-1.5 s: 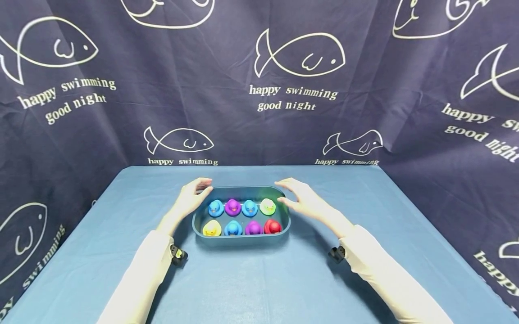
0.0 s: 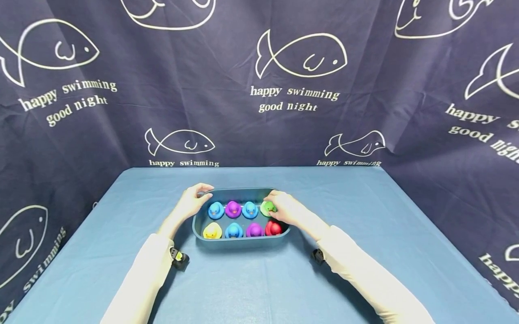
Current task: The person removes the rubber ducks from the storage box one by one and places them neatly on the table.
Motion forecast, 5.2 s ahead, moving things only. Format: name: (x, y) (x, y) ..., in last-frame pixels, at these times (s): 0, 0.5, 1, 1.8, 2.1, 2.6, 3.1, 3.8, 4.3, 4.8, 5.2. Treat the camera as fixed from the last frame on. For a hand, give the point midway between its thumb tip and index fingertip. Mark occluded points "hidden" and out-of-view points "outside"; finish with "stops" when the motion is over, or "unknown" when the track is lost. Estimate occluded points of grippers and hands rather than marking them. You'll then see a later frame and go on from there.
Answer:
green rubber duck: (268, 208) (267, 210) (267, 210) (268, 202) (271, 199) (282, 194) (292, 195) (295, 207) stops
right hand: (271, 208) (271, 211) (270, 209) (270, 200) (274, 199) (287, 194) (298, 195) (301, 206) (302, 209) (301, 209) (300, 204)

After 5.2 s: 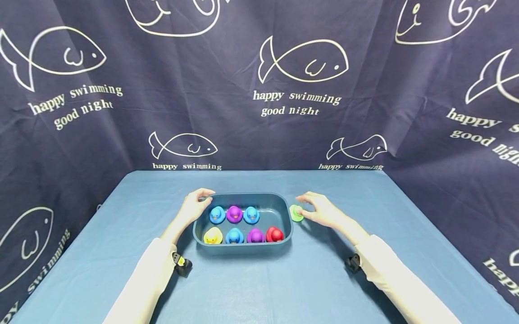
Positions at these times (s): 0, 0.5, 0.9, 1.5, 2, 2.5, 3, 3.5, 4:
right hand: (302, 207) (295, 197) (285, 196) (266, 205) (257, 208) (254, 211) (256, 213) (256, 217) (257, 217)

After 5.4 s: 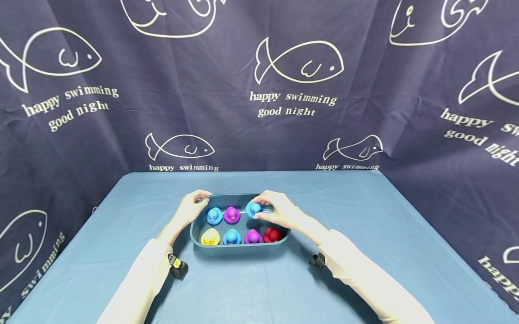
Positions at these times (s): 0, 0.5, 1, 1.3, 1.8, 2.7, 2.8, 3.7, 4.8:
blue rubber duck: (254, 210) (263, 205) (274, 203) (281, 201) (290, 202) (307, 204) (307, 204) (310, 210) (309, 212)
right hand: (258, 212) (269, 207) (279, 204) (286, 202) (297, 203) (314, 204) (314, 204) (317, 211) (314, 202)

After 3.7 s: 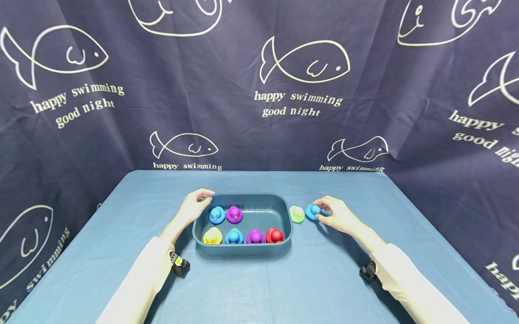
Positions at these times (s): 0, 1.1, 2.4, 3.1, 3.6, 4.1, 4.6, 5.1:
right hand: (320, 212) (317, 204) (267, 203) (248, 204) (240, 209) (237, 213) (239, 218) (240, 219)

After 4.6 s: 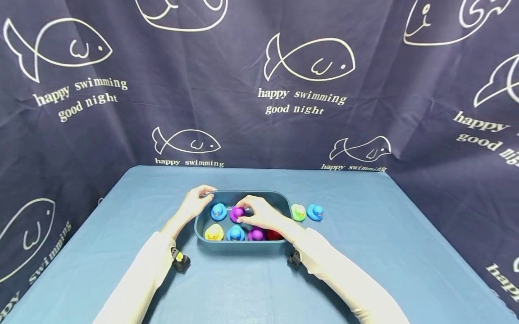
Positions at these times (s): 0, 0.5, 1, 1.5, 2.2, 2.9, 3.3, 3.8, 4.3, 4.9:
purple rubber duck: (238, 214) (239, 216) (239, 215) (240, 213) (249, 206) (266, 203) (276, 201) (292, 197) (304, 199) (320, 202)
right hand: (241, 215) (242, 217) (242, 216) (243, 213) (253, 205) (270, 203) (281, 202) (298, 198) (312, 201) (328, 203)

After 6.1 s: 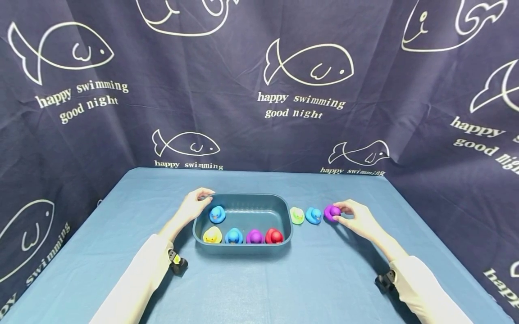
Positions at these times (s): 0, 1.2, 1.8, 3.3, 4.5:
right hand: (340, 213) (340, 211) (326, 199) (260, 201) (226, 206)

